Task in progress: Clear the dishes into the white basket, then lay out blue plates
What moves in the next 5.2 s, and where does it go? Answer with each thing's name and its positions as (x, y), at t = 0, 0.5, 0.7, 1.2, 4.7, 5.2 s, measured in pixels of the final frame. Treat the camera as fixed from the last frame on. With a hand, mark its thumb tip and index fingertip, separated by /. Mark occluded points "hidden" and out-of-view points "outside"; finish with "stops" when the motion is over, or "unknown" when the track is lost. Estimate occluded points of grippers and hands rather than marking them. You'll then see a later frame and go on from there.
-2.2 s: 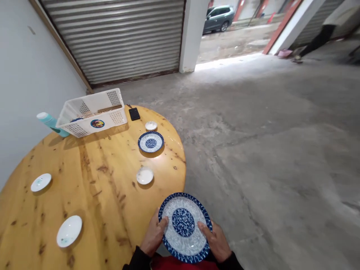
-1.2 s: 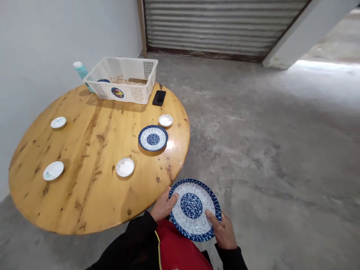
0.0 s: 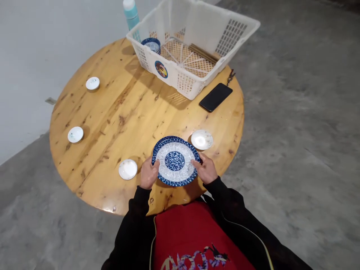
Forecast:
blue and white patterned plate: (175, 162) (171, 158) (171, 159) (171, 158) (347, 166) (346, 118)
left hand: (158, 160)/(161, 161) (153, 157)/(152, 154) (153, 158)/(152, 154) (153, 157)/(151, 152) (322, 152)/(290, 146) (337, 102)/(308, 103)
right hand: (191, 160)/(189, 153) (187, 157)/(186, 150) (187, 157)/(187, 149) (187, 157)/(186, 150) outside/(327, 157) (341, 110)/(310, 119)

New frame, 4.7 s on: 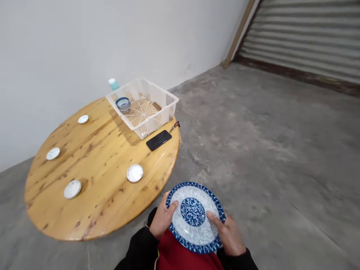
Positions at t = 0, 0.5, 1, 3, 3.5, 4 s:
blue and white patterned plate: (195, 215) (195, 175) (164, 110) (145, 121) (145, 123) (142, 112)
left hand: (178, 199)/(177, 192) (175, 163)/(178, 161) (149, 110)/(150, 112) (142, 127)/(142, 127) unknown
right hand: (207, 211)/(204, 208) (204, 169)/(201, 173) (172, 109)/(173, 110) (146, 121)/(146, 119) (146, 121)/(145, 120) (141, 111)/(142, 109)

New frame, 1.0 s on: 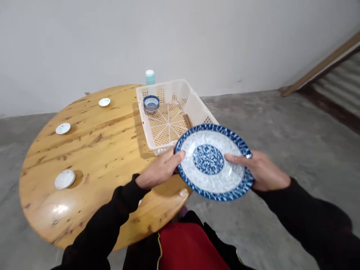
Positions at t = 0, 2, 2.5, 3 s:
blue and white patterned plate: (212, 161) (168, 132) (167, 134) (171, 124)
left hand: (189, 154)/(188, 153) (162, 138)/(161, 138) unknown
right hand: (221, 157)/(219, 154) (168, 130)/(169, 127) (169, 130)/(167, 129) (168, 118)/(170, 117)

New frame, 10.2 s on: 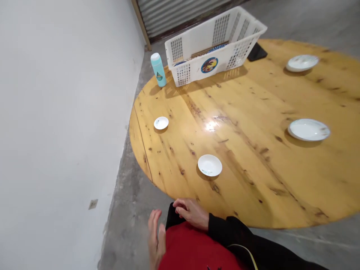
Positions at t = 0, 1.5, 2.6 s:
small white dish: (161, 123) (207, 154) (211, 155)
right hand: (178, 209)/(173, 210) (217, 162)/(215, 163) (218, 161)/(218, 161)

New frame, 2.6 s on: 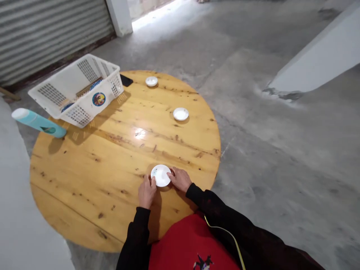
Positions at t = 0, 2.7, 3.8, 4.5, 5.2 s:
small white dish: (161, 175) (306, 146) (193, 105) (185, 106) (183, 110)
left hand: (153, 178)/(153, 178) (274, 154)/(277, 160) (188, 116)/(185, 118) (183, 118)/(177, 121) (180, 121)/(177, 124)
right hand: (168, 173)/(168, 172) (288, 150)/(277, 154) (195, 105)/(194, 110) (186, 110)/(182, 113) (183, 113)/(182, 116)

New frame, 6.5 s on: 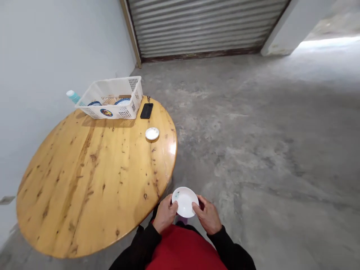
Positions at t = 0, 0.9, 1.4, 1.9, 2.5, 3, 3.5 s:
small white dish: (185, 202) (180, 146) (159, 135) (156, 139) stops
left hand: (177, 203)/(180, 203) (173, 148)/(176, 148) (157, 139)/(156, 139) (153, 142)/(151, 144) (151, 142)/(147, 145) stops
right hand: (193, 203)/(190, 199) (184, 143)/(182, 143) (163, 131)/(161, 131) (158, 134)/(156, 135) (157, 134)/(156, 135) (157, 134)/(154, 135) (155, 136)/(154, 137)

